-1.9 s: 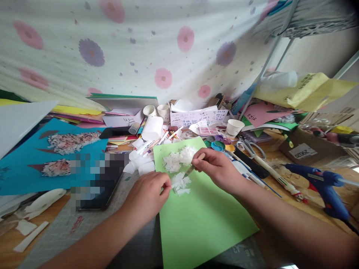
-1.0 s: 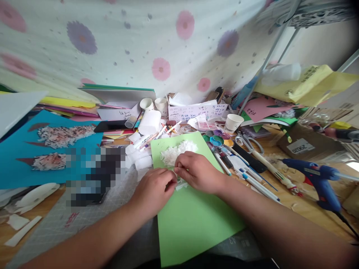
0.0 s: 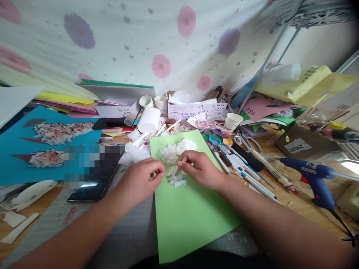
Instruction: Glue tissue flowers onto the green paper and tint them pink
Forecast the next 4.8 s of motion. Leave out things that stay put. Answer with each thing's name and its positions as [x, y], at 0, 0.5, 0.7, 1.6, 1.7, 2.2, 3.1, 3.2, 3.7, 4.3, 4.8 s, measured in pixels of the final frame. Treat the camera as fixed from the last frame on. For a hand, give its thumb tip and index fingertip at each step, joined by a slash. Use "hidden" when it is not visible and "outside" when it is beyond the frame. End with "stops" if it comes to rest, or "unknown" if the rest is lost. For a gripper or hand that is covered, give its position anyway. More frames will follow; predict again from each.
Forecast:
wooden craft stick: [182, 169] [181, 168] [179, 169] [188, 160] [191, 160] [188, 162] [187, 163] [187, 162] [185, 165] [184, 169] [182, 174]
small white tissue piece: hidden [143, 171] [142, 170] [169, 175] [173, 176] [177, 175] [177, 175] [177, 175] [177, 174] [176, 180] [177, 178]
left hand: [160, 173]/[162, 177] [137, 170]/[140, 168] [140, 170]/[145, 167] [167, 172]/[161, 175] [171, 174]/[163, 176] [174, 175]/[166, 175] [177, 175]/[173, 170] [177, 175]/[173, 171] [176, 176]/[174, 177] [173, 176]/[171, 182] [172, 177]/[170, 183]
right hand: [178, 164]/[184, 170] [180, 161]/[187, 169] [177, 165]/[183, 172] [187, 155]/[193, 163] [192, 152]/[195, 159] [186, 156]/[188, 164] [186, 156]/[188, 163] [184, 155]/[188, 162] [182, 161]/[187, 166] [176, 174]/[179, 179] [179, 173]/[181, 178]

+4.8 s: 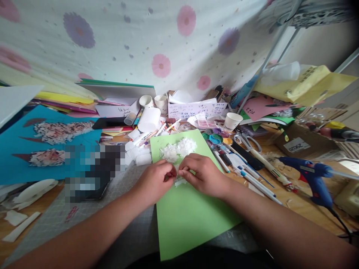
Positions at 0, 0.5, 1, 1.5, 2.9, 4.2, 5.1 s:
wooden craft stick: [183, 173] [186, 168] [186, 170] [190, 164] [190, 162] [186, 169] [191, 160]
small white tissue piece: hidden hidden [144, 158] [145, 158] hidden [177, 172] hidden
left hand: [173, 176]/[171, 182] [171, 181]/[174, 187] [139, 161]/[140, 156] [140, 160]/[141, 159] unknown
right hand: [180, 172]/[182, 176] [185, 164]/[189, 171] [184, 167]/[188, 174] [188, 160]/[192, 167] [188, 159]/[192, 166] [183, 168]/[187, 174] [174, 171]/[177, 175]

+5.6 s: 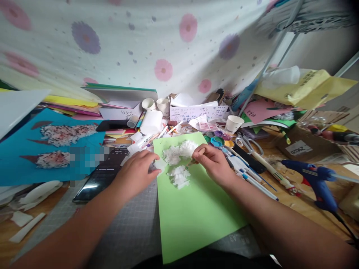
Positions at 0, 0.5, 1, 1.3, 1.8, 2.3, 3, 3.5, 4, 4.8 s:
wooden craft stick: [195, 158] [193, 163] [189, 165] [188, 166] [188, 165] [195, 159] [189, 162] [186, 165] [192, 162] [191, 168]
small white tissue piece: [160, 165] [160, 168] [160, 170] [160, 170] [160, 170] [160, 169] [168, 170] [171, 172] [178, 173] [183, 180]
left hand: [157, 167]/[157, 160] [155, 164]/[155, 168] [157, 164]/[161, 159] [158, 165]/[161, 165] [156, 164]/[158, 164] [159, 164]/[158, 169] [166, 162]/[164, 168] [169, 164]/[166, 171] [179, 172]/[178, 170] [181, 177]/[180, 178]
right hand: [194, 154]/[199, 163] [191, 161]/[197, 168] [185, 165]/[190, 171] [185, 165]/[190, 172] [185, 165]/[189, 171] [192, 157]/[196, 165] [190, 157]/[189, 162] [185, 161]/[185, 167] [188, 158]/[190, 164] [188, 167]/[192, 171]

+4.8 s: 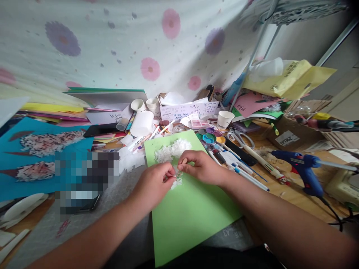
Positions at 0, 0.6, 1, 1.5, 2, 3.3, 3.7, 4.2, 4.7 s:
wooden craft stick: [181, 167] [183, 167] [184, 163] [183, 165] [183, 168] [185, 159] [187, 157] [190, 162] [190, 158]
small white tissue piece: hidden [157, 172] [143, 165] [143, 167] [176, 175] hidden hidden hidden hidden
small white tissue piece: hidden hidden hidden hidden hidden [136, 162] [140, 162] [176, 174] hidden
left hand: [173, 178]/[173, 179] [151, 164]/[151, 167] [141, 164]/[142, 160] [141, 164]/[141, 166] [171, 174]/[170, 179] [123, 160]/[127, 159] [137, 167]/[137, 170] [169, 169]/[169, 173] [131, 167]/[136, 159]
right hand: [178, 167]/[182, 171] [178, 166]/[184, 172] [181, 161]/[186, 168] [179, 164]/[184, 170] [180, 168]/[185, 174] [183, 156]/[189, 165] [185, 154]/[190, 163] [186, 156]/[192, 162] [188, 152]/[194, 160]

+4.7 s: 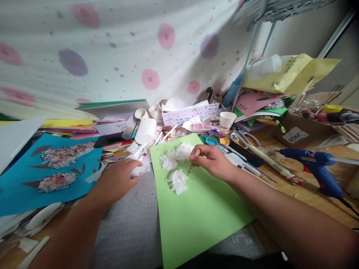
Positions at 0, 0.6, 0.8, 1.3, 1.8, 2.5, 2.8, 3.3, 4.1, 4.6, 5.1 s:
wooden craft stick: [193, 162] [193, 161] [196, 157] [204, 161] [193, 169] [191, 171] [193, 167] [191, 172] [196, 162] [195, 164] [198, 162]
small white tissue piece: [138, 170] [155, 166] [177, 178] [187, 177] [187, 181] [184, 181] hidden hidden hidden hidden hidden
small white tissue piece: hidden hidden hidden hidden hidden hidden hidden [140, 167] [138, 172] [173, 169] [186, 177]
left hand: [138, 174]/[142, 166] [151, 167]/[150, 172] [173, 175]/[170, 180] [186, 173]/[183, 178] [183, 180]/[182, 184] [178, 177]/[180, 177] [180, 183]/[184, 182] [148, 166]/[150, 166] [135, 165]/[135, 171] [170, 170]/[167, 176] [184, 175]/[178, 185]
right hand: [190, 157]/[197, 164] [191, 155]/[197, 162] [195, 151]/[201, 158] [199, 158]/[208, 162] [191, 171]/[194, 175] [189, 170]/[192, 175] [191, 163]/[196, 168] [189, 171]/[194, 176] [194, 157]/[199, 163] [192, 164]/[196, 168] [196, 156]/[201, 162]

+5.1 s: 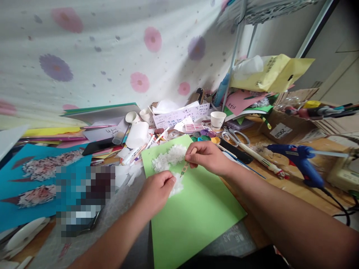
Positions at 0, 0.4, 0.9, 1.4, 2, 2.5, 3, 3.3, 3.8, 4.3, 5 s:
wooden craft stick: [187, 164] [183, 167] [182, 170] [181, 173] [179, 175] [183, 165] [185, 162] [184, 163] [186, 167] [180, 170] [180, 169]
small white tissue piece: hidden hidden hidden hidden hidden [116, 182] [120, 179] [135, 174] [159, 183] [165, 182] [166, 182]
left hand: [175, 178]/[169, 189] [174, 176]/[171, 185] [173, 180]/[172, 185] [170, 184]/[169, 188] [172, 187]/[174, 188] [112, 167]/[114, 166] [123, 179]/[124, 175] [131, 182]/[133, 182] [159, 179]/[160, 183] [166, 180]/[164, 178] [166, 178]/[163, 179]
right hand: [184, 159]/[190, 164] [181, 166]/[185, 172] [179, 169]/[182, 174] [174, 177]/[180, 184] [176, 173]/[180, 180] [181, 161]/[189, 169] [182, 158]/[189, 167] [182, 159]/[189, 167] [183, 158]/[185, 168] [169, 179]/[174, 182] [171, 178]/[175, 182]

